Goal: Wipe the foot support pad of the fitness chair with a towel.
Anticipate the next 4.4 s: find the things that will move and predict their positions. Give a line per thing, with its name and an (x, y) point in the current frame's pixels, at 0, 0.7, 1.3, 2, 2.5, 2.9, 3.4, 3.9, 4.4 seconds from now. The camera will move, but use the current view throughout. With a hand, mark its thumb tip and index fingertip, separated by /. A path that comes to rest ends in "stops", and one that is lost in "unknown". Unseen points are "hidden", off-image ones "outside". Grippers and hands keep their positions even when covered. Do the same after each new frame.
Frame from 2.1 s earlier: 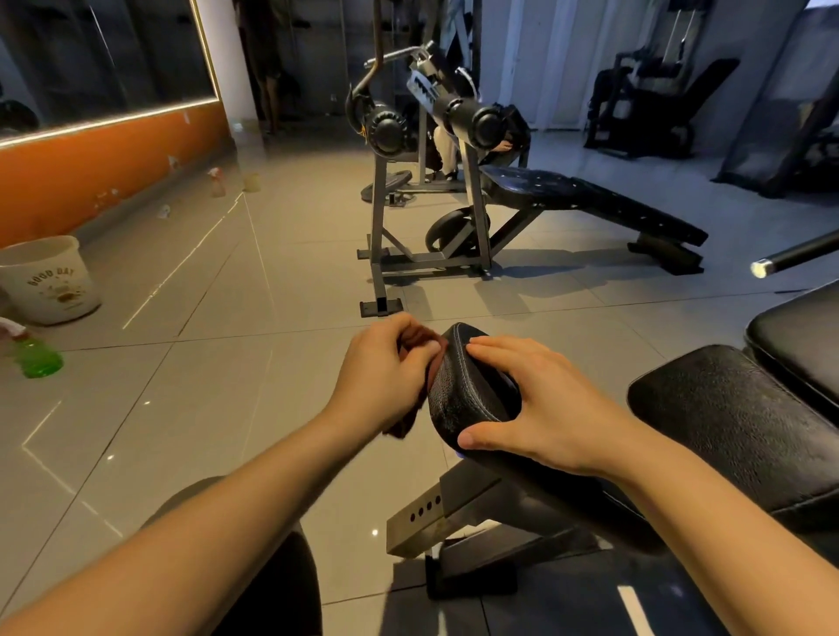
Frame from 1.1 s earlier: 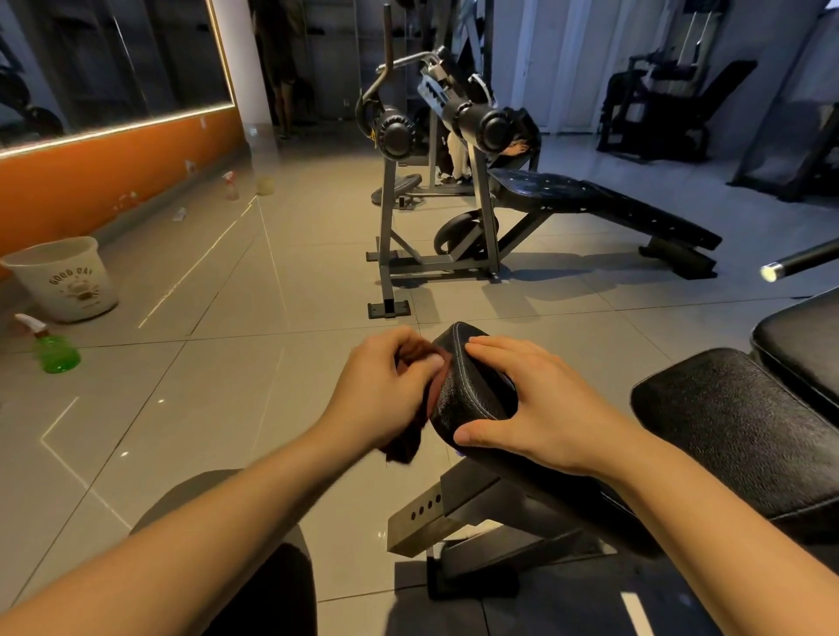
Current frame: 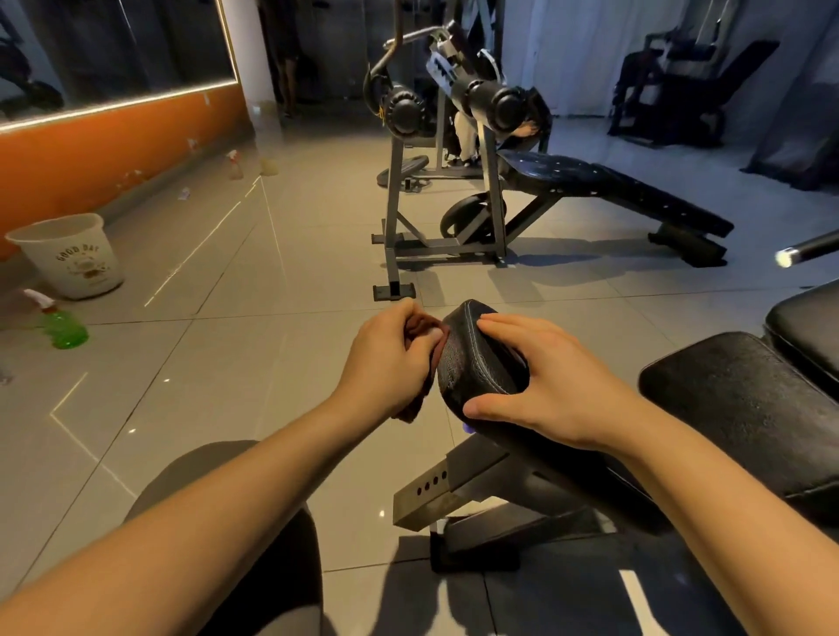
reddish-brown towel: (427, 370) (442, 390) (444, 350) (417, 354) (416, 358) (419, 362) (421, 358) (419, 360) (396, 303)
left hand: (441, 327)/(437, 332) (452, 395)/(449, 394) (448, 344)/(449, 344) (444, 305)/(441, 305) (447, 304)/(445, 303) (446, 312)/(443, 312) (445, 311)/(441, 310) (443, 315)/(441, 314) (397, 256)/(389, 250)

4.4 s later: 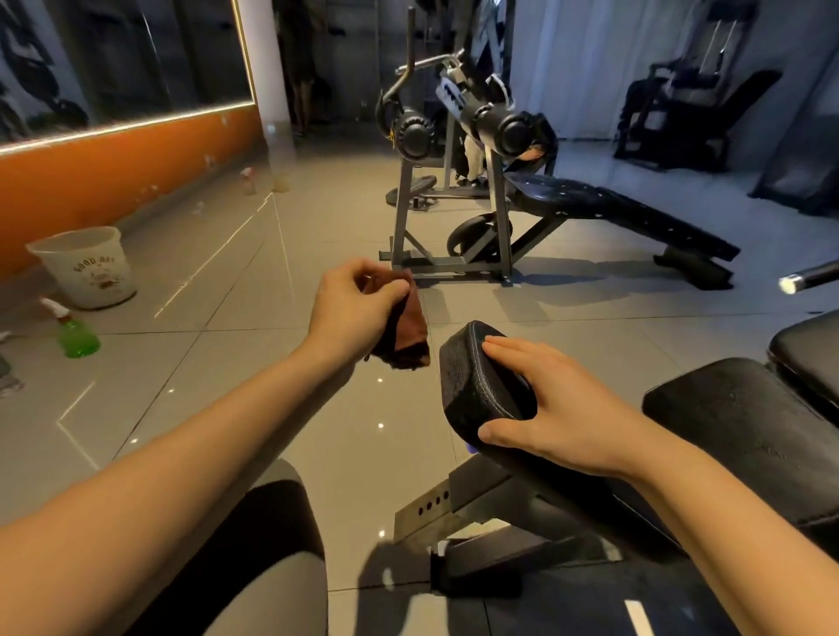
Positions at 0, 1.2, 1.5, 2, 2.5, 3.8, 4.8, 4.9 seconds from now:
reddish-brown towel: (402, 323) (442, 371) (473, 387) (557, 329) (578, 376) (561, 370) (514, 375) (522, 360)
left hand: (405, 277)/(398, 271) (446, 363)/(453, 341) (479, 372)/(485, 348) (513, 303)/(536, 286) (592, 335)/(580, 312) (546, 396)/(498, 325) (530, 439)/(489, 337) (523, 435)/(490, 335)
right hand: (474, 425)/(476, 330) (495, 431)/(491, 333) (544, 369)/(525, 322) (556, 350)/(539, 286) (601, 331)/(584, 309) (569, 343)/(553, 336) (498, 364)/(489, 354) (516, 351)/(511, 346)

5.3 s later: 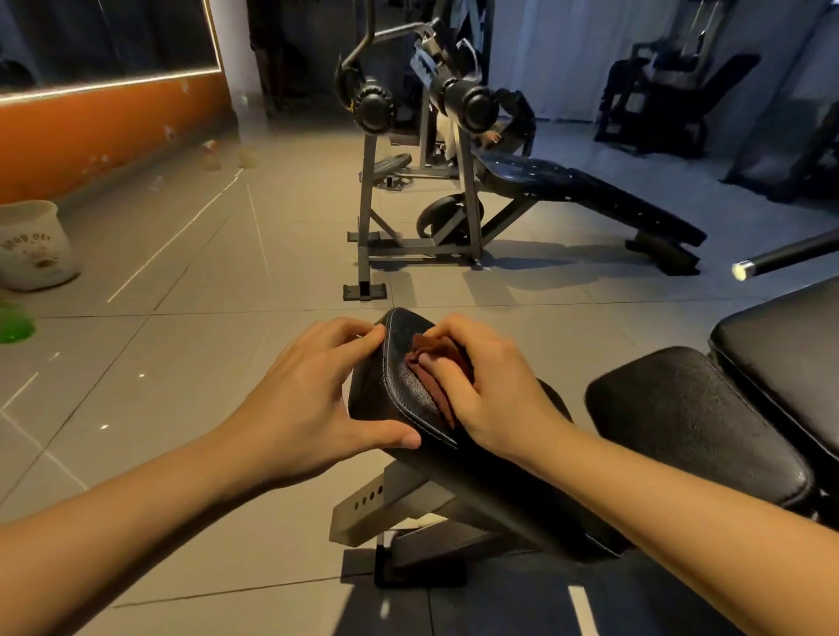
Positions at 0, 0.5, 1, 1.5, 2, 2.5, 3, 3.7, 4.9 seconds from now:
reddish-brown towel: (433, 368) (443, 341) (463, 353) (438, 373) (418, 393) (412, 365) (421, 321) (409, 385) (482, 348)
left hand: (421, 438)/(405, 328) (429, 437)/(389, 330) (436, 431)/(383, 339) (446, 434)/(390, 340) (438, 433)/(386, 346) (433, 430)/(383, 349) (435, 434)/(378, 356) (434, 439)/(383, 353) (440, 433)/(386, 353)
right hand: (428, 355)/(423, 347) (438, 326)/(438, 324) (456, 341)/(456, 340) (433, 371)/(428, 366) (417, 386)/(405, 375) (413, 344)/(402, 338) (423, 311)/(419, 308) (412, 386)/(397, 372) (481, 342)/(482, 345)

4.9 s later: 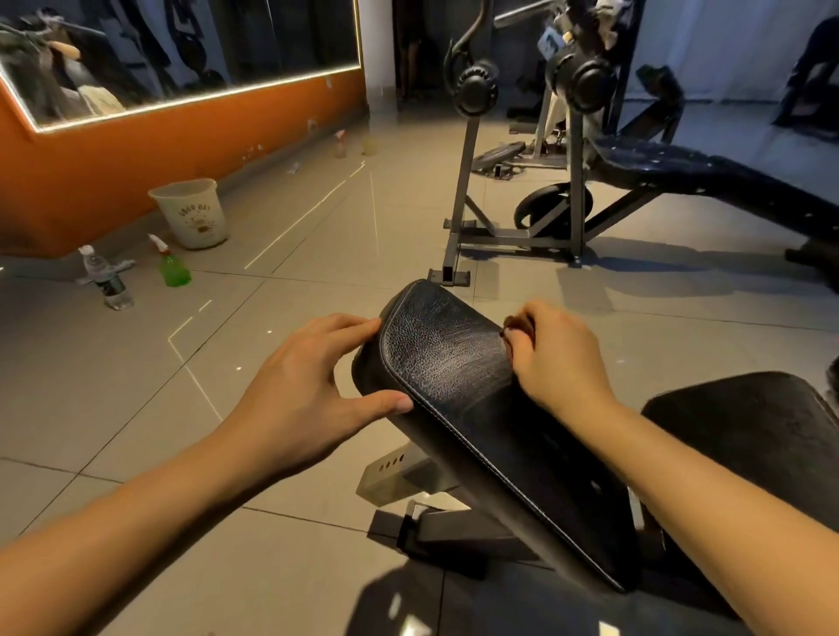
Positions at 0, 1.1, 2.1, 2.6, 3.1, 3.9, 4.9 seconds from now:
reddish-brown towel: (511, 334) (433, 377) (424, 362) (478, 319) (461, 317) (515, 338) (527, 343)
right hand: (510, 327)/(513, 331) (429, 361)/(423, 353) (423, 344)/(420, 334) (479, 311)/(480, 310) (454, 322)/(453, 321) (508, 318)/(514, 321) (526, 330)/(529, 335)

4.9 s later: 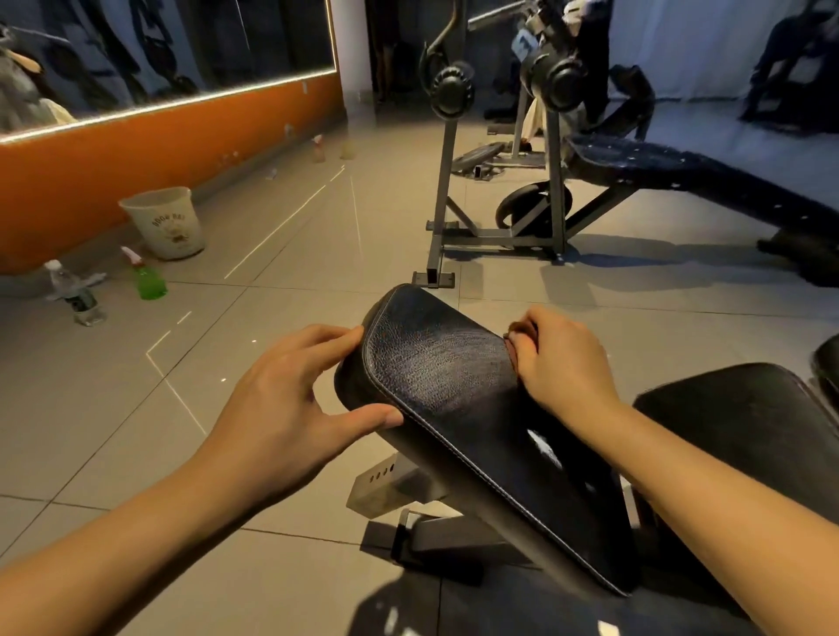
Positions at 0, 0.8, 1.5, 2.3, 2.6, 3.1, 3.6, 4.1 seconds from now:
reddish-brown towel: (514, 345) (420, 371) (537, 361) (447, 372) (570, 391) (551, 378) (556, 366) (539, 363)
left hand: (399, 411)/(376, 326) (405, 412)/(378, 328) (409, 406)/(376, 325) (414, 409)/(379, 320) (435, 429)/(386, 325) (455, 445)/(382, 334) stops
right hand: (512, 331)/(516, 337) (414, 347)/(413, 335) (532, 349)/(540, 353) (425, 375)/(427, 359) (557, 393)/(567, 400) (542, 376)/(546, 376) (552, 368)/(555, 367) (535, 364)/(540, 368)

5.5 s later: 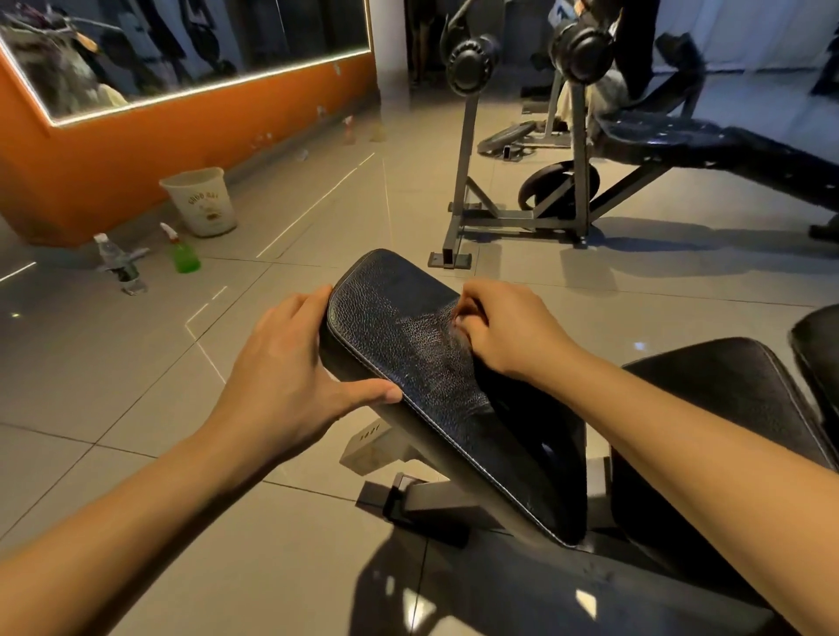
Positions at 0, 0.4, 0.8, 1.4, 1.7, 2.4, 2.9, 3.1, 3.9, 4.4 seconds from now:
reddish-brown towel: (463, 316) (471, 318) (464, 334) (456, 323) (519, 329) (458, 340) (428, 391) (522, 352) (448, 361) (494, 374)
right hand: (460, 316)/(464, 318) (466, 316)/(471, 315) (459, 332)/(462, 332) (451, 329)/(450, 326) (514, 327)/(521, 331) (454, 347)/(453, 341) (428, 388)/(419, 376) (518, 359)/(518, 355) (448, 356)/(441, 344) (489, 367)/(487, 360)

